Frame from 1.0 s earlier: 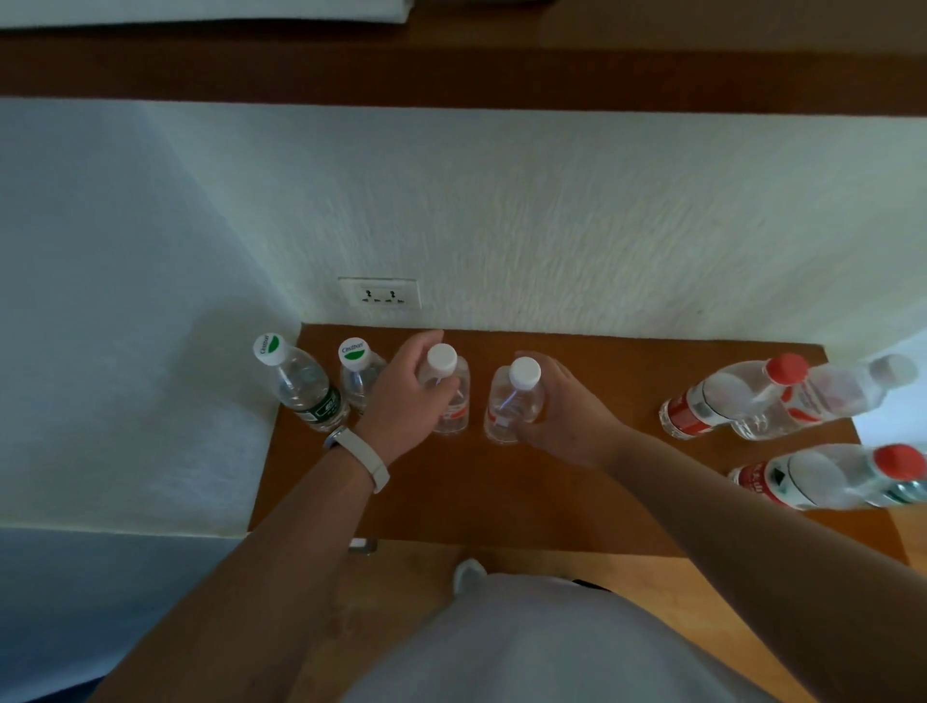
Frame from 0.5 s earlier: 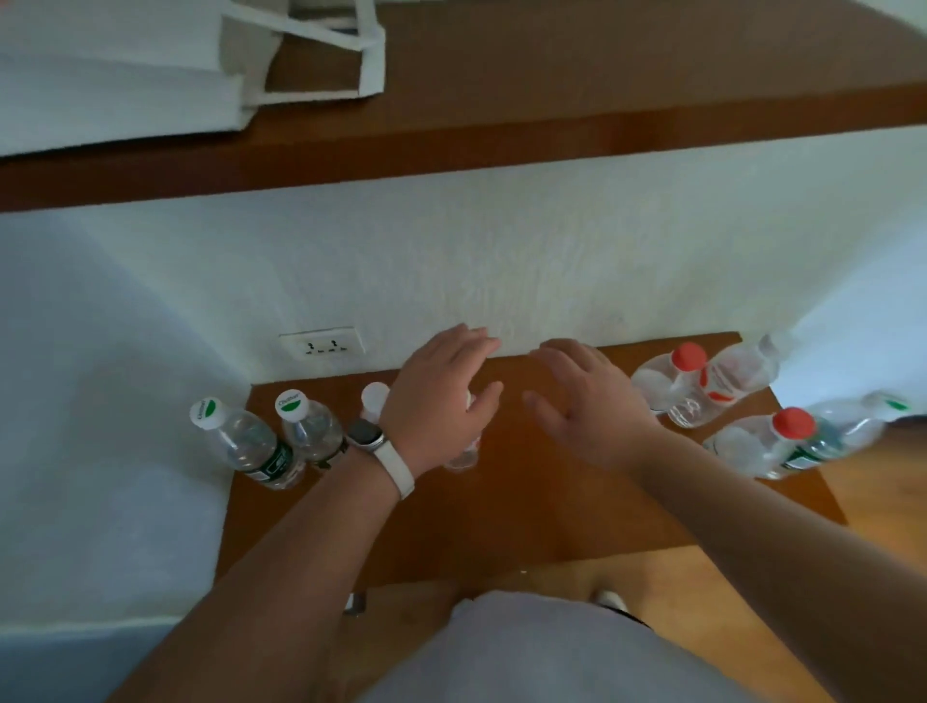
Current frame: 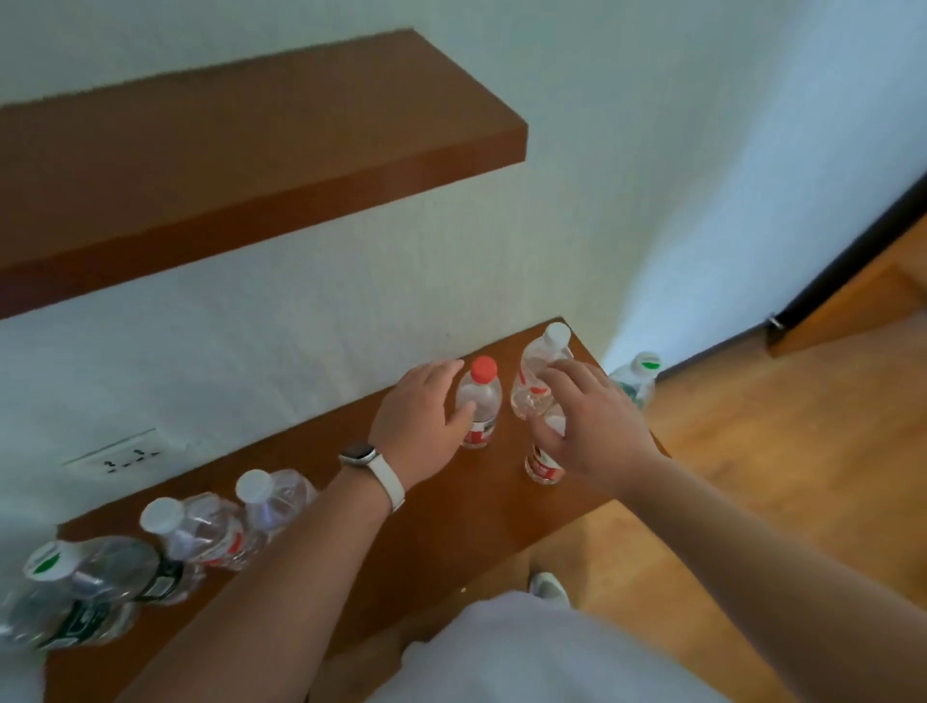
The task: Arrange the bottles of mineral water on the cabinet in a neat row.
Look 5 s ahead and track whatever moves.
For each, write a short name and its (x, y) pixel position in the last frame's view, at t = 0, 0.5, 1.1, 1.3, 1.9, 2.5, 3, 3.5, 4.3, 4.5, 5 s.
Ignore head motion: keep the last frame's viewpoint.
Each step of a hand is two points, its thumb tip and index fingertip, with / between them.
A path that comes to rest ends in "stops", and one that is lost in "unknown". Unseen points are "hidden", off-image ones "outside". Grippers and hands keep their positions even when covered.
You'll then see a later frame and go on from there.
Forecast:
red-capped water bottle with red and blue label: (479, 404) (482, 401) (397, 471) (369, 486) (363, 470) (364, 462) stops
red-capped water bottle with red label: (546, 454) (571, 432) (488, 443) (448, 452) (419, 447) (419, 447) (419, 430) stops
white-capped clear water bottle: (540, 370) (540, 370) (540, 370) (540, 370) (540, 370) (540, 370) (540, 370) (553, 366) (511, 399) (498, 410) (497, 406)
green-label water bottle: (634, 381) (634, 381) (634, 381) (634, 381) (634, 381) (634, 381) (634, 381) (631, 389) (588, 373) (564, 382) (542, 389)
left hand: (472, 398)/(460, 358) (501, 386)/(486, 365) (407, 457)/(381, 440) (376, 474)/(355, 458) (371, 461)/(349, 443) (376, 437)/(337, 408) (518, 361)/(501, 328) (579, 348)/(560, 339) (524, 376)/(498, 366) (510, 387)/(484, 377) (502, 387)/(483, 376)
right hand: (527, 414)/(533, 375) (551, 443)/(554, 405) (477, 457)/(467, 410) (437, 469)/(428, 422) (409, 454)/(400, 415) (417, 453)/(406, 394) (570, 369)/(572, 341) (618, 403)/(617, 342) (579, 389)/(568, 357) (556, 396)/(541, 364) (536, 405)/(517, 371)

